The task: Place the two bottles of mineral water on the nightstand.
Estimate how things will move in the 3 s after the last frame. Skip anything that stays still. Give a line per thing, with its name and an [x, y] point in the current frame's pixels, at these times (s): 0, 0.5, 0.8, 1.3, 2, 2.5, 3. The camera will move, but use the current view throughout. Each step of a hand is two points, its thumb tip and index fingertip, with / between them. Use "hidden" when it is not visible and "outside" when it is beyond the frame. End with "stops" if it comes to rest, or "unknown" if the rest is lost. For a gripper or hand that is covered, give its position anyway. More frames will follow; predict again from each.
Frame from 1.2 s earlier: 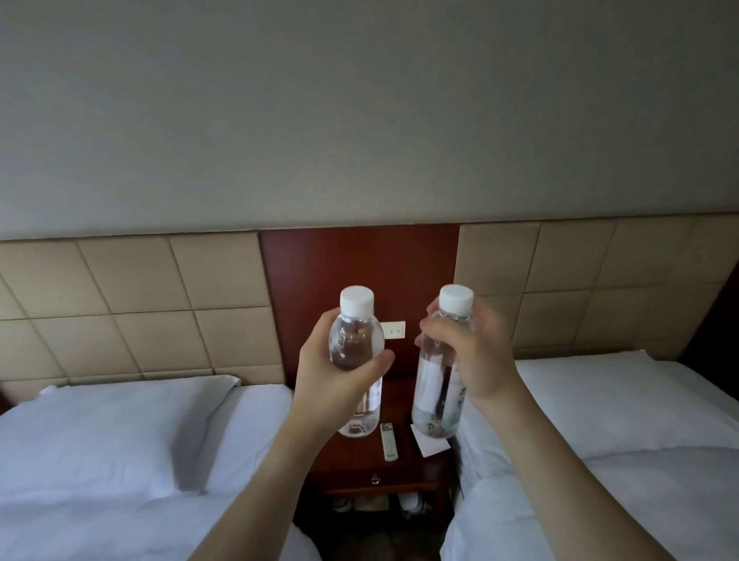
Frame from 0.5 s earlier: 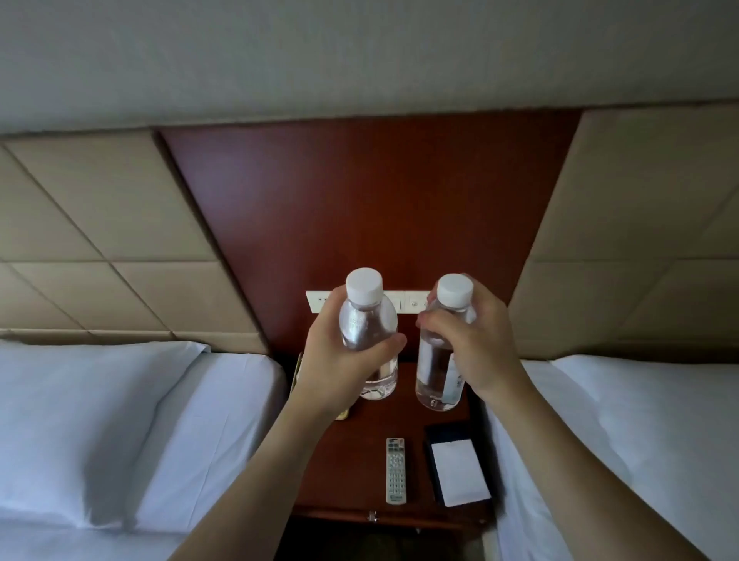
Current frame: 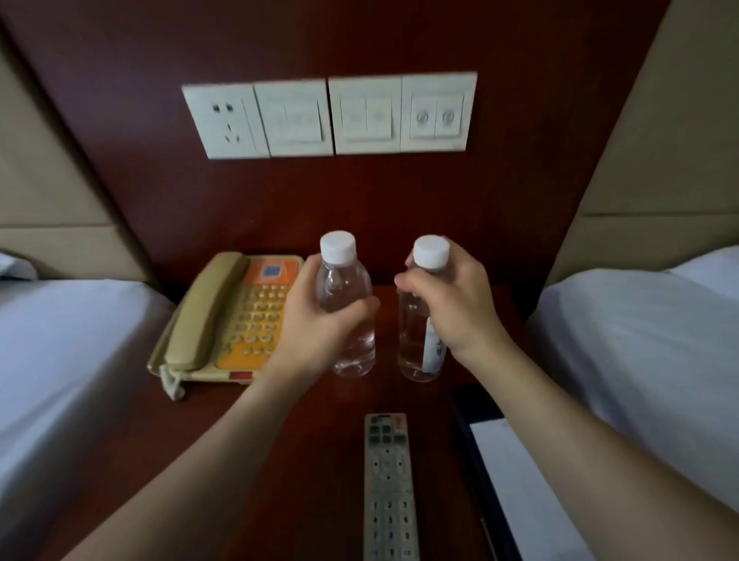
clear water bottle with white cap: [346, 305] [351, 297] [357, 289] [350, 245] [356, 248] [366, 245] [363, 242]
clear water bottle with white cap: [425, 310] [415, 310] [419, 301] [413, 245] [412, 247] [408, 250] [404, 245]
left hand: [375, 307]/[353, 278] [374, 353]/[347, 308] [378, 345]/[349, 302] [374, 288]/[345, 264] [376, 287]/[345, 250] [383, 285]/[355, 264] [384, 281]/[351, 264]
right hand: [395, 277]/[407, 272] [392, 327]/[401, 281] [405, 360]/[410, 306] [394, 291]/[412, 253] [395, 293]/[405, 266] [392, 297]/[404, 265] [384, 294]/[399, 258]

